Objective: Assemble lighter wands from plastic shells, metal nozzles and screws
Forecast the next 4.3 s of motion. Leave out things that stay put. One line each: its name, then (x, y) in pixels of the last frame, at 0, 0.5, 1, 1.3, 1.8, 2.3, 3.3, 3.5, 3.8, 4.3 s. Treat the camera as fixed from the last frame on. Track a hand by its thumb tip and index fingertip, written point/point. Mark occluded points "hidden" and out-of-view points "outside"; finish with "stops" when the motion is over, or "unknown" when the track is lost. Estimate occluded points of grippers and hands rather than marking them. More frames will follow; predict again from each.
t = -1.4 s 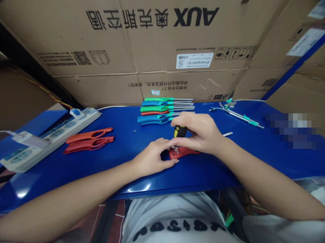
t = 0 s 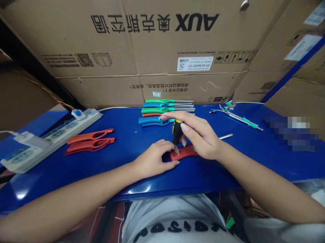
black and yellow screwdriver: hidden hidden (231, 113) (239, 125) stops
red lighter wand with metal nozzle: (190, 151) (189, 149) (179, 134) (169, 120) (164, 115) stops
left hand: (178, 162)/(179, 155) (163, 157)/(172, 147) (154, 132)/(163, 127) (144, 122)/(153, 115) (144, 120)/(147, 114) (145, 119)/(145, 113) (149, 122)/(146, 114) (149, 124)/(147, 113) (147, 121)/(146, 114) (147, 120)/(145, 115)
right hand: (182, 128)/(164, 122) (213, 91)/(217, 93) (225, 122)/(221, 118) (213, 120)/(204, 117) (195, 111)/(196, 111) (192, 113)/(193, 112) (194, 115)/(193, 112) (194, 115)/(193, 112) (193, 115)/(192, 113) (190, 113)/(193, 112)

